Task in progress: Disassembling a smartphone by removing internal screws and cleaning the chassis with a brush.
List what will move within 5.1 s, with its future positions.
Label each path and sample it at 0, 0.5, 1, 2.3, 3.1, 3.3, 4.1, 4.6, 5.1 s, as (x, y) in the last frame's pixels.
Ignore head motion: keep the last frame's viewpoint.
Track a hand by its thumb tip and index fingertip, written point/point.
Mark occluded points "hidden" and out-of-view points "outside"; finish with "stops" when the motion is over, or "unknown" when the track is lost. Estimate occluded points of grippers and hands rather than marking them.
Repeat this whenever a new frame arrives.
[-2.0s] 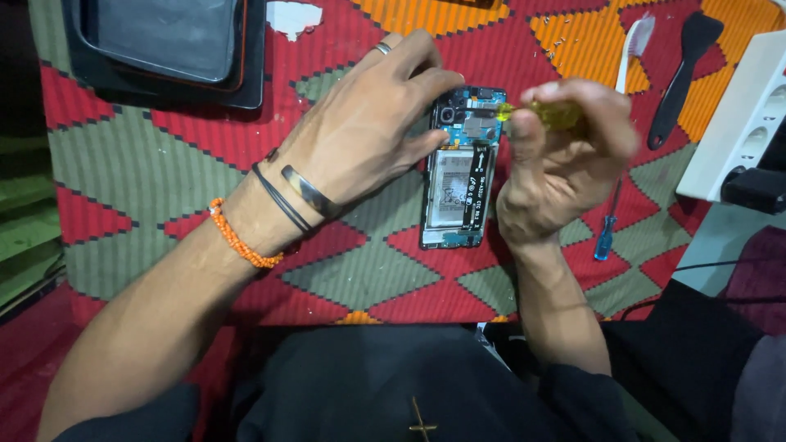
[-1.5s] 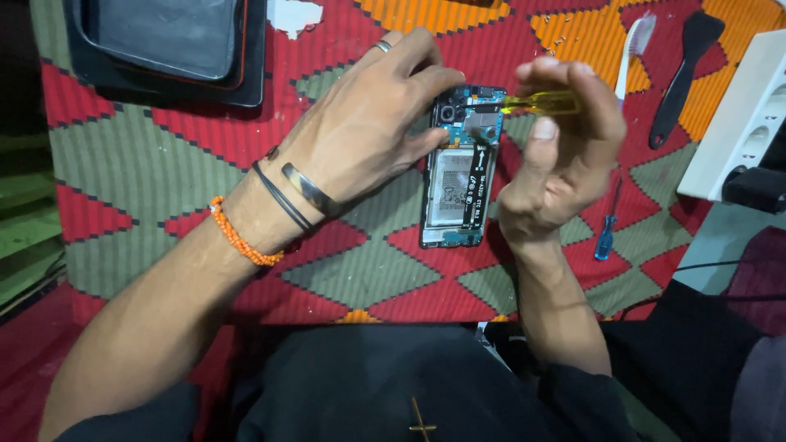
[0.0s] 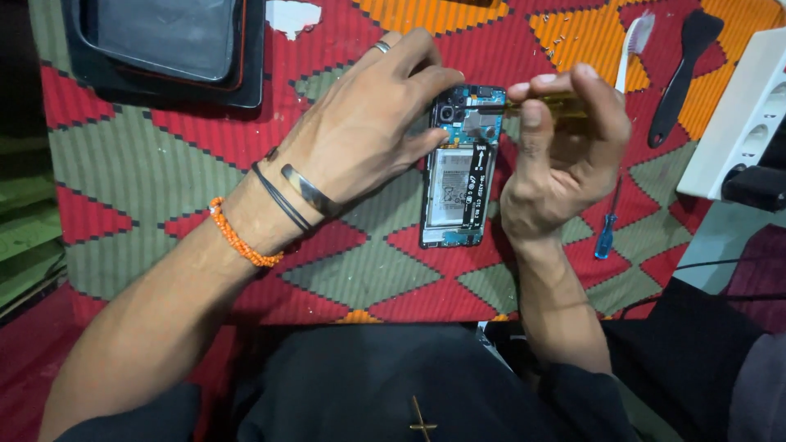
yellow-handled screwdriver: (526, 107) (531, 119) (673, 111) (542, 142) (520, 117) (538, 98) (539, 102) (530, 115) (527, 99)
left hand: (440, 136)/(457, 77) (455, 125)/(449, 101) (475, 100)/(467, 82) (438, 90)/(444, 68) (433, 108)/(443, 78) (439, 129)/(444, 78) (440, 135)/(452, 79) stops
right hand: (539, 106)/(581, 77) (558, 119)/(603, 96) (711, 115)/outside (541, 136)/(580, 118) (546, 111)/(581, 88) (566, 88)/(604, 62) (562, 81)/(598, 80) (558, 96)/(595, 95) (560, 72)/(576, 72)

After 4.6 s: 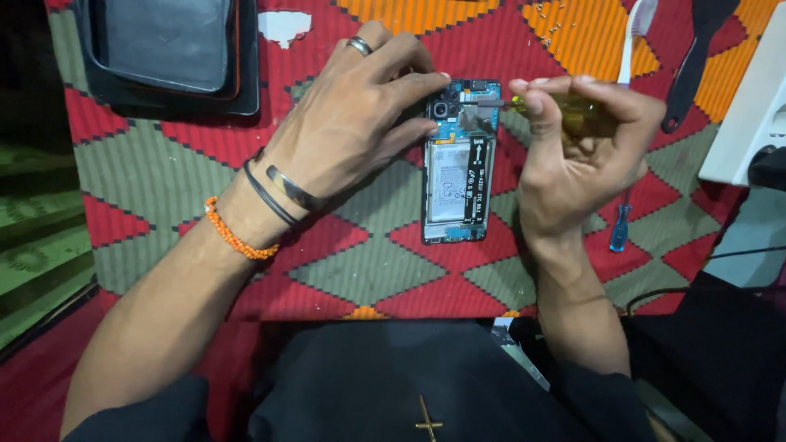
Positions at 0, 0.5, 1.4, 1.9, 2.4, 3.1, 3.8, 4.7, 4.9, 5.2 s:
yellow-handled screwdriver: (522, 104) (523, 89) (590, 84) (555, 111) stops
small black camera bracket: (445, 102) (445, 102) (435, 75) (455, 104) (465, 128) (479, 120) (471, 130) (474, 128) stops
left hand: (437, 131)/(444, 75) (440, 129)/(443, 75) (430, 95)/(440, 51) (451, 118)/(467, 80) (471, 144)/(489, 104) (472, 122)/(471, 105) (462, 123)/(458, 110) (465, 125)/(454, 114) (468, 129)/(456, 115) (471, 127)/(459, 116)
right hand: (550, 83)/(588, 79) (555, 59)/(573, 57) (600, 48)/(618, 26) (523, 115)/(565, 88) (472, 150)/(488, 130) (490, 119)/(506, 113) (478, 132)/(494, 130) (482, 132)/(500, 127) stops

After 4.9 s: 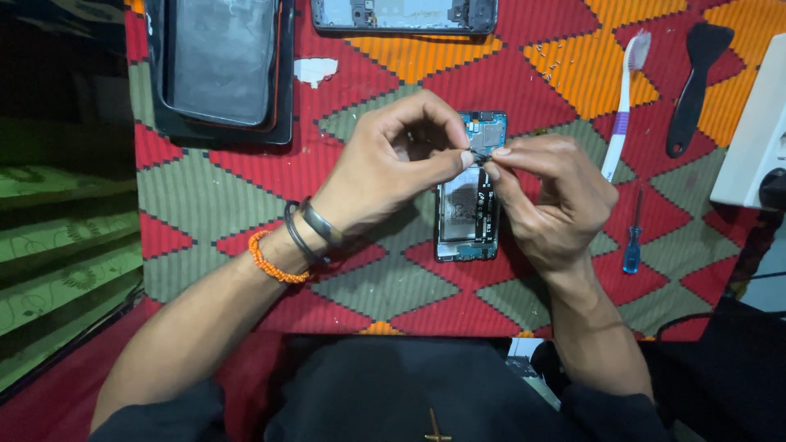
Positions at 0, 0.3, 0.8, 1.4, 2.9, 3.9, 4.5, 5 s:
small black camera bracket: (480, 158) (482, 157) (484, 159) (478, 159) (481, 175) (482, 200) (474, 182) (471, 137)
left hand: (470, 156)/(460, 145) (473, 155)/(462, 146) (473, 159)/(462, 147) (470, 159)/(459, 147) (473, 170)/(470, 151) (482, 202)/(480, 190) (473, 170)/(489, 151) (460, 129)/(467, 115)
right hand: (486, 159)/(502, 155) (489, 156)/(504, 155) (491, 158)/(504, 156) (486, 160)/(500, 160) (500, 181)/(503, 170) (488, 192)/(491, 188) (602, 109)/(599, 109) (575, 69)/(579, 67)

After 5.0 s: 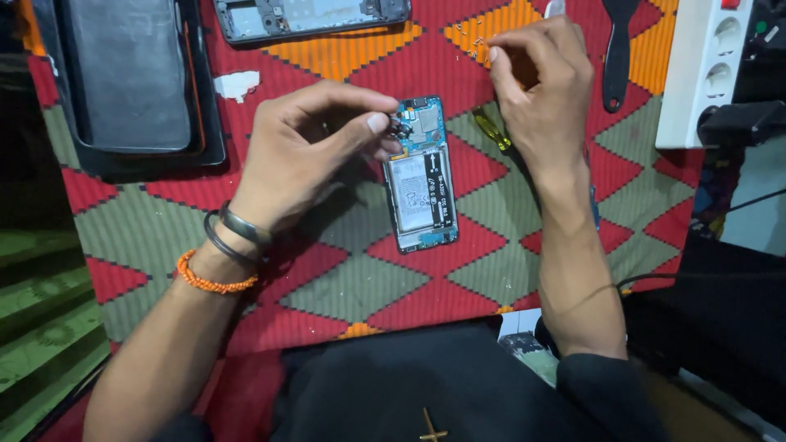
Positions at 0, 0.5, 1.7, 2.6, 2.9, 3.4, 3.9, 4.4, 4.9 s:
blue phone motherboard: (419, 124) (419, 124) (419, 124) (419, 124) (419, 124) (406, 136) (407, 135) (407, 132) (415, 135)
left hand: (384, 121)/(390, 106) (398, 134)/(396, 118) (391, 147)/(394, 96) (387, 143)/(388, 103) (386, 144)/(388, 101) (402, 196)/(397, 95) (395, 174)/(397, 90) (395, 165)/(396, 89) (429, 169)/(393, 90)
right hand: (498, 45)/(501, 42) (412, 151)/(420, 126) (601, 34)/(611, 26) outside/(458, 28) (429, 117)/(423, 88) (412, 116)/(419, 100) (411, 133)/(416, 106) (408, 134)/(421, 108) (418, 142)/(417, 110)

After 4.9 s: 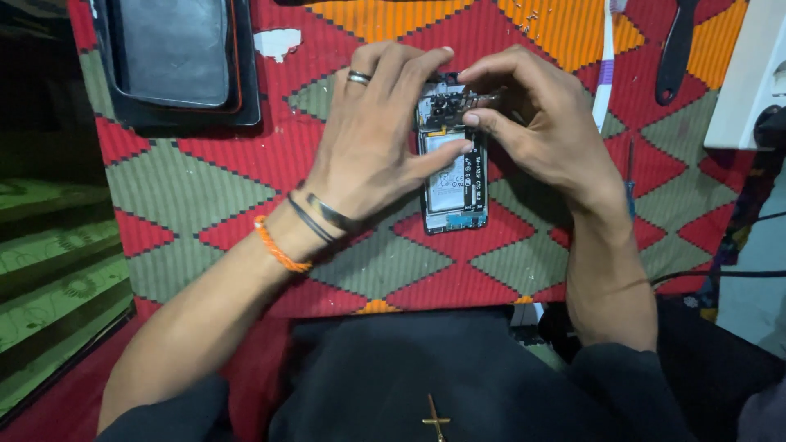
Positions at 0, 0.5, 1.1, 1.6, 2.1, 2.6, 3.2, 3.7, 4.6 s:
blue phone motherboard: (461, 106) (470, 86) (469, 98) (351, 39) (331, 53) stops
left hand: (470, 144)/(442, 55) (475, 154)/(443, 43) (453, 118)/(451, 54) (329, 66)/outside (340, 84)/outside (440, 248)/(490, 114) (467, 213)/(467, 121) (458, 225)/(470, 120) (461, 225)/(459, 167)
right hand: (463, 114)/(465, 79) (488, 81)/(490, 62) (474, 97)/(491, 48) (493, 62)/(487, 56) (488, 70)/(482, 64) (490, 75)/(485, 75) (477, 162)/(483, 105) (476, 165)/(484, 123) (487, 190)/(489, 151)

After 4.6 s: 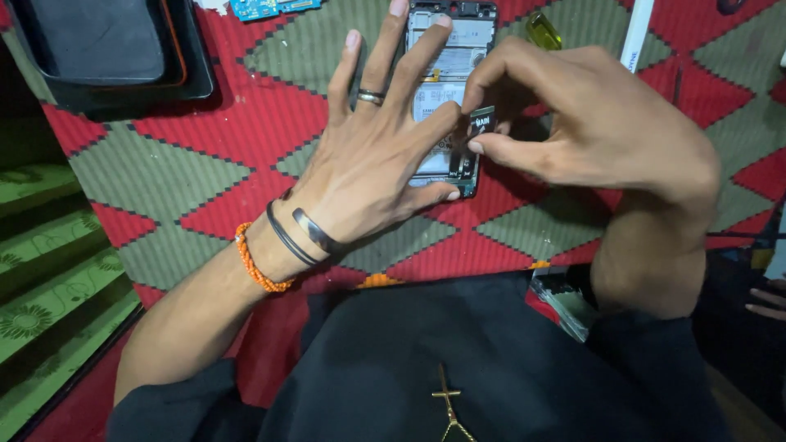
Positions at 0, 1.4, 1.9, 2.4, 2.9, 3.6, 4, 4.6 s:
left hand: (458, 191)/(449, 124) (410, 63)/(398, 50) (441, 99)/(426, 94) (418, 130)/(418, 54) (412, 215)/(414, 47) (411, 211)/(412, 49) (407, 210)/(413, 47) (429, 192)/(416, 45)

